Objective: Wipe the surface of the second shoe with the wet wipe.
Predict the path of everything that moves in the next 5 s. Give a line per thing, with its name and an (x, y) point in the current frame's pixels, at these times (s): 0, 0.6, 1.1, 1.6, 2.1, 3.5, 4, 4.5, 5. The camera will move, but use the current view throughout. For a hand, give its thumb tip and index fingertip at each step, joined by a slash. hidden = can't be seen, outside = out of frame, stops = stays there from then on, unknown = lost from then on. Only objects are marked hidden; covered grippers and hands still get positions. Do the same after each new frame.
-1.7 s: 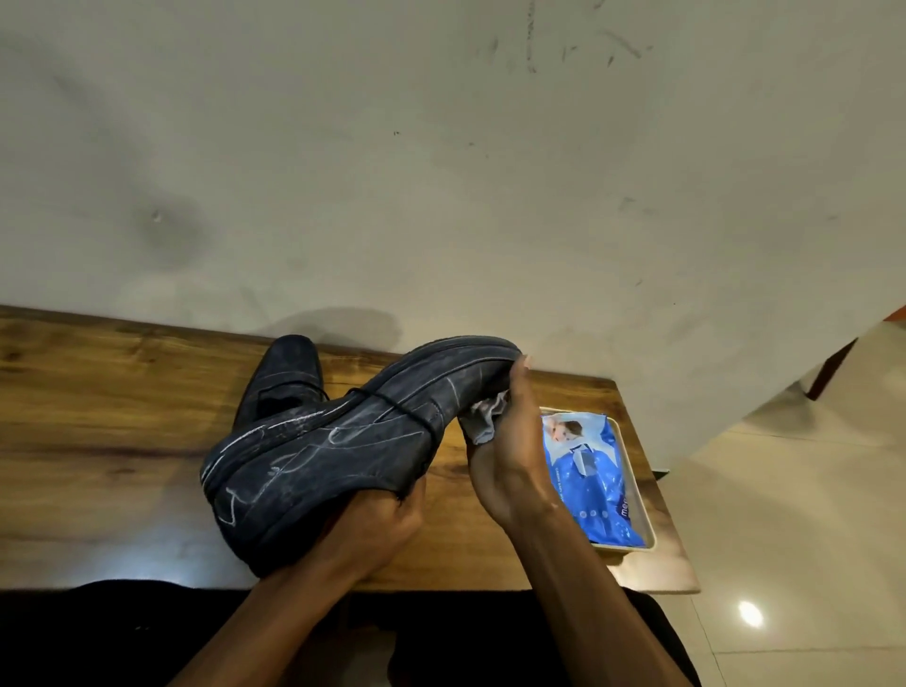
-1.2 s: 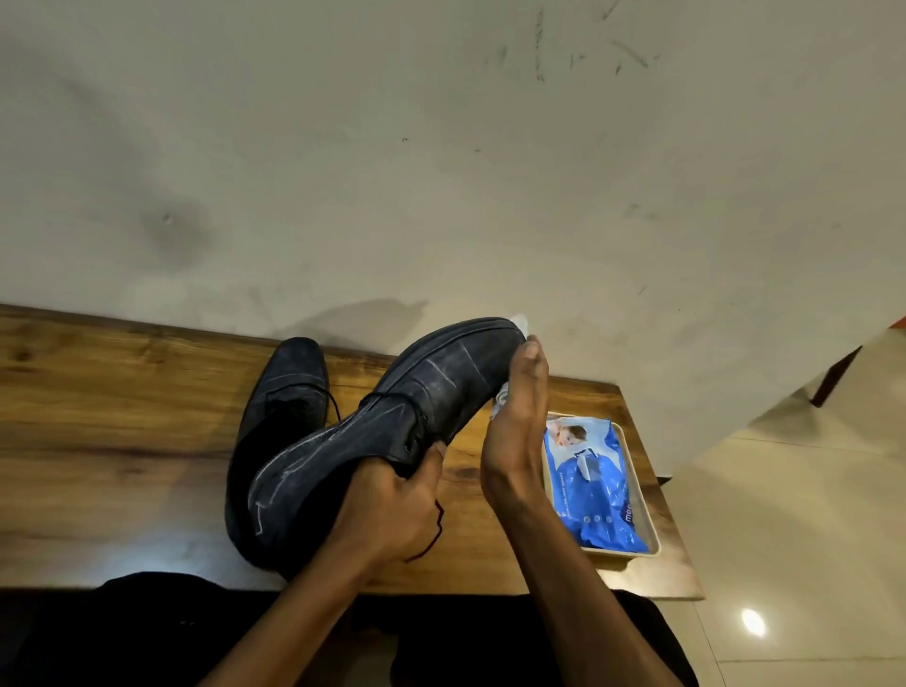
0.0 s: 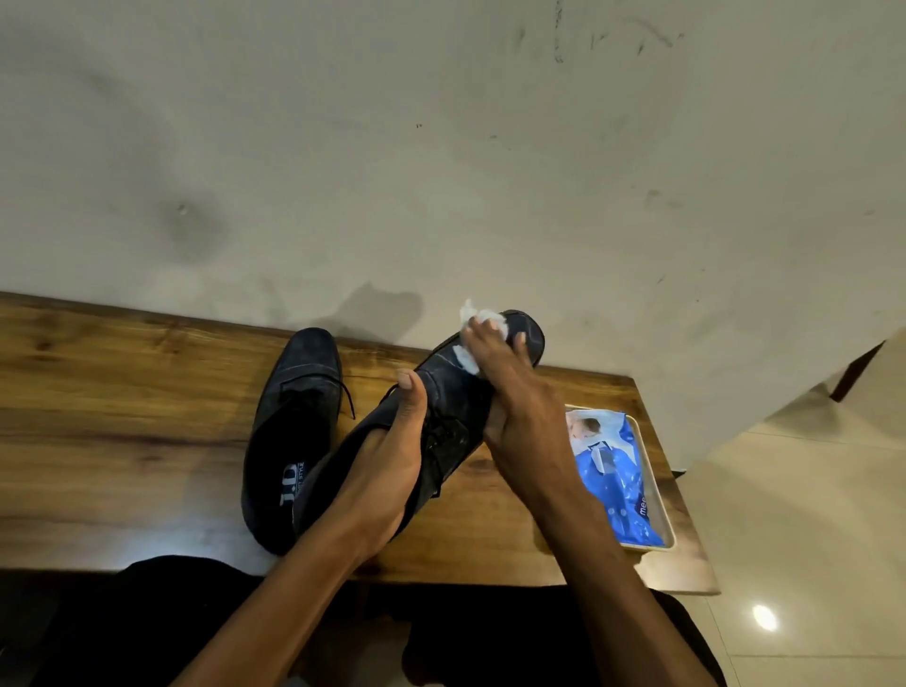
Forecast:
black lace-up shoe: (429, 414) (402, 421) (423, 408) (414, 400) (410, 405) (415, 396) (409, 384) (411, 399) (430, 406)
white wet wipe: (480, 329) (461, 343) (492, 319) (468, 337) (471, 357) (464, 341) (445, 343) (437, 342) (482, 324)
left hand: (422, 366)/(449, 374) (438, 385)/(453, 409) (407, 345)/(421, 381) (376, 345)/(443, 364) (343, 343)/(421, 361) (391, 346)/(458, 350) (417, 364)/(470, 381) (464, 440)/(480, 387) (463, 388)/(476, 380)
right hand: (493, 385)/(472, 329) (469, 399)/(456, 344) (471, 407)/(481, 329) (408, 430)/(453, 350) (421, 431)/(466, 360) (441, 413)/(458, 345) (417, 428)/(435, 355) (460, 386)/(443, 346) (480, 379)/(479, 326)

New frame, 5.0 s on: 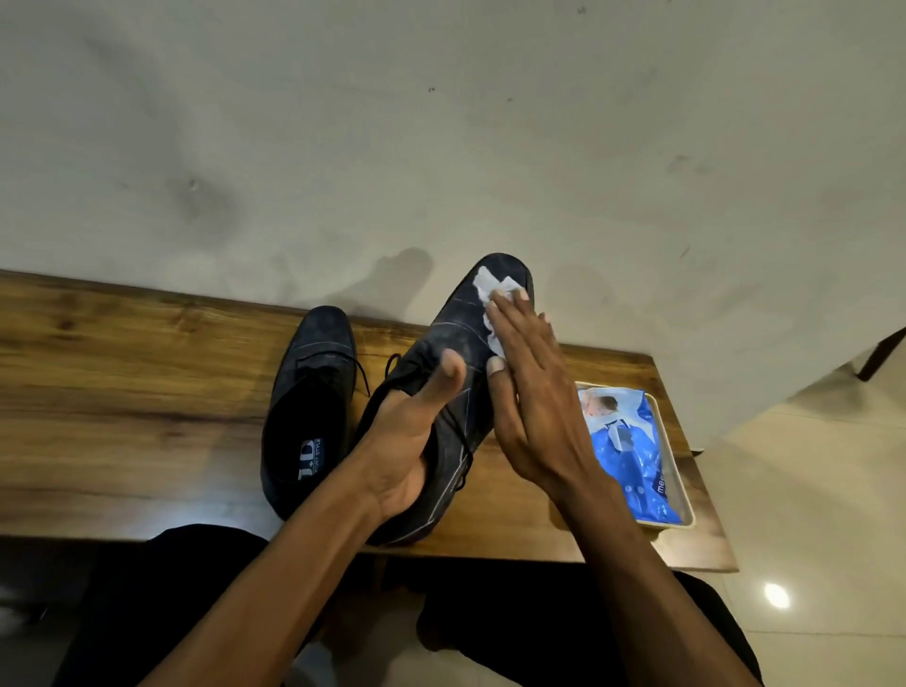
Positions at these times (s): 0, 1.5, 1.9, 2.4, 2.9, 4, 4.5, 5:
black lace-up shoe: (446, 380) (414, 374) (415, 362) (391, 355) (387, 349) (427, 414) (426, 427) (422, 405)
white wet wipe: (498, 297) (460, 308) (427, 352) (424, 355) (419, 377) (451, 388) (438, 374) (461, 359)
left hand: (481, 360)/(492, 355) (397, 327)/(443, 344) (387, 318)/(447, 349) (355, 309)/(416, 327) (343, 304)/(400, 321) (433, 335)/(473, 366) (421, 350)/(455, 368) (399, 342)/(433, 372)
right hand: (496, 354)/(495, 300) (418, 384)/(469, 300) (374, 476)/(421, 356) (360, 470)/(418, 359) (349, 513)/(410, 383) (402, 452)/(442, 356) (457, 415)/(441, 364) (476, 371)/(461, 338)

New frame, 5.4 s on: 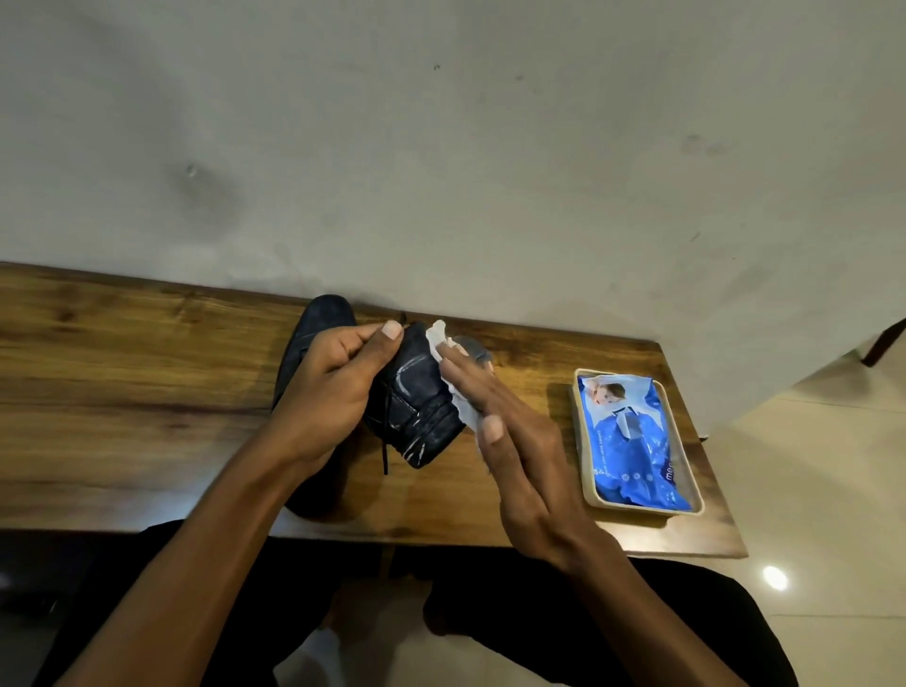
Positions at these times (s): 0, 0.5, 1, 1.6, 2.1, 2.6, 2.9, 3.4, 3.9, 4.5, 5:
black lace-up shoe: (418, 392) (418, 383) (414, 375) (414, 391) (396, 406) (397, 407) (417, 399) (424, 385) (457, 368) (467, 368) (421, 409)
white wet wipe: (450, 365) (453, 364) (445, 356) (439, 369) (418, 387) (410, 361) (424, 342) (443, 331) (484, 320) (509, 310) (489, 306)
left hand: (397, 324)/(435, 341) (388, 314)/(425, 336) (389, 313)/(422, 326) (393, 316)/(426, 341) (400, 321)/(434, 352) (395, 321)/(435, 331) (414, 332)/(453, 332) (439, 345)/(460, 322) (453, 404)/(480, 332) (460, 393)/(491, 316) (411, 304)/(478, 307)
right hand: (476, 403)/(449, 353) (488, 413)/(458, 356) (481, 402)/(456, 357) (476, 416)/(448, 375) (438, 414)/(410, 364) (416, 391)/(412, 330) (433, 349)/(424, 311) (459, 346)/(453, 303) (508, 327)/(490, 291) (529, 324)/(519, 271) (440, 366)/(426, 300)

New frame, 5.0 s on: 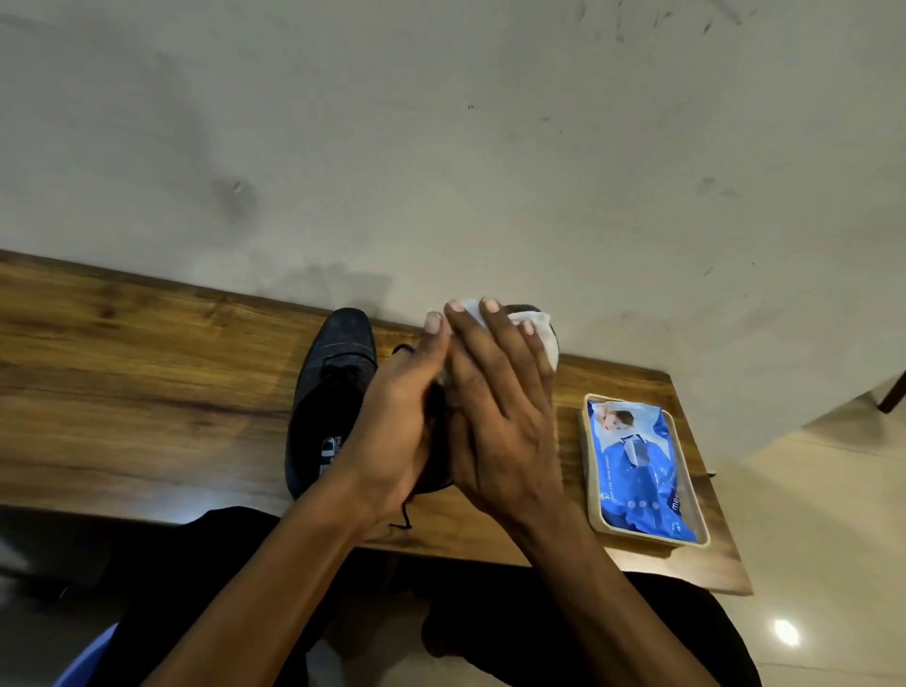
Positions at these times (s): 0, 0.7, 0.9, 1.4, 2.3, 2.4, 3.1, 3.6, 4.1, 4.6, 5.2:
black lace-up shoe: (442, 418) (441, 411) (440, 417) (438, 411) (444, 412) (444, 414) (424, 390) (411, 383) (414, 339) (429, 399) (428, 414)
white wet wipe: (510, 326) (470, 305) (461, 310) (463, 308) (482, 312) (479, 314) (440, 346) (432, 361) (429, 386) (466, 312) (447, 304)
left hand: (439, 320)/(500, 326) (431, 423)/(469, 351) (427, 379)/(461, 326) (423, 332)/(449, 320) (437, 333)/(460, 318) (435, 330)/(461, 313) (403, 313)/(431, 311) (414, 311)/(422, 309) (422, 332)/(428, 309) (428, 338)/(442, 310) (429, 346)/(443, 311)
right hand: (461, 379)/(452, 318) (485, 325)/(476, 269) (472, 329)/(465, 278) (479, 333)/(476, 279) (476, 322)/(484, 268) (482, 322)/(473, 288) (416, 382)/(422, 317) (400, 401)/(428, 336) (413, 446)/(412, 390) (488, 335)/(497, 287) (449, 351)/(436, 296)

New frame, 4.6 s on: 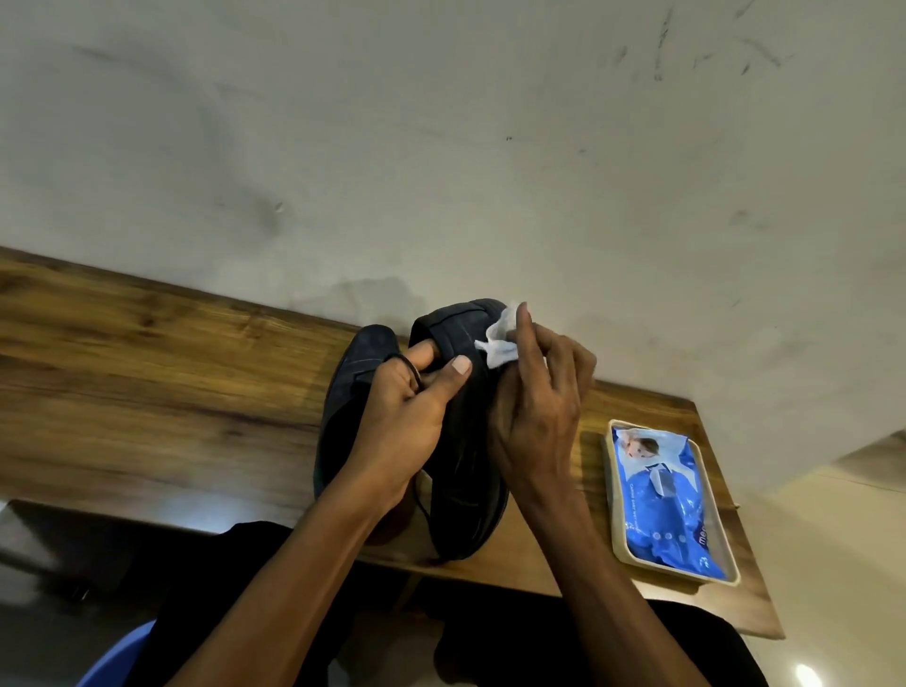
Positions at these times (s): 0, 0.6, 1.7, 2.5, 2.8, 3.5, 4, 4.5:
black lace-up shoe: (464, 422) (463, 437) (462, 422) (465, 425) (456, 399) (454, 408) (449, 411) (446, 403)
white wet wipe: (501, 337) (485, 329) (493, 386) (498, 352) (460, 438) (471, 394) (479, 434) (485, 378)
left hand: (466, 361)/(479, 334) (467, 369)/(481, 336) (451, 353)/(464, 331) (462, 344)/(482, 328) (450, 324)/(465, 331) (456, 370)/(475, 359) (445, 371)/(460, 362) (452, 372)/(468, 363)
right hand: (523, 360)/(533, 313) (485, 375)/(474, 321) (498, 408)/(490, 374) (509, 360)/(510, 323) (469, 441)/(462, 426) (482, 387)/(480, 369) (477, 459)/(479, 415) (451, 439)/(473, 376)

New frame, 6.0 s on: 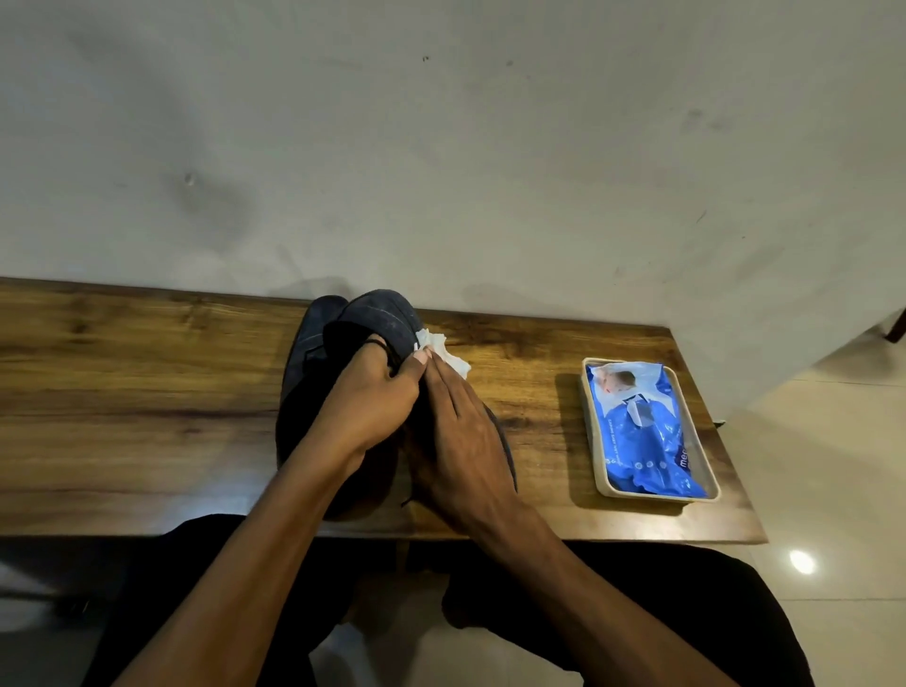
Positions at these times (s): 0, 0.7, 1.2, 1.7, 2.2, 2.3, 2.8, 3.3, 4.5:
black lace-up shoe: (411, 390) (419, 343) (373, 325) (389, 316) (411, 325) (411, 326) (415, 332) (393, 329) (403, 321)
white wet wipe: (442, 354) (507, 327) (431, 307) (467, 309) (501, 261) (504, 259) (490, 267) (474, 302) (462, 307)
left hand: (425, 346)/(421, 353) (381, 321)/(399, 327) (391, 335)/(413, 312) (390, 329)/(402, 304) (399, 320)/(427, 306) (415, 331)/(437, 310) (414, 326)/(433, 311) (399, 324)/(419, 309) (376, 310)/(407, 296)
right hand: (411, 424)/(430, 352) (446, 397)/(487, 325) (439, 399)/(418, 323) (454, 336)/(473, 296) (503, 293)/(502, 259) (510, 292)/(505, 259) (505, 304)/(488, 265) (497, 338)/(470, 292) (478, 350)/(462, 297)

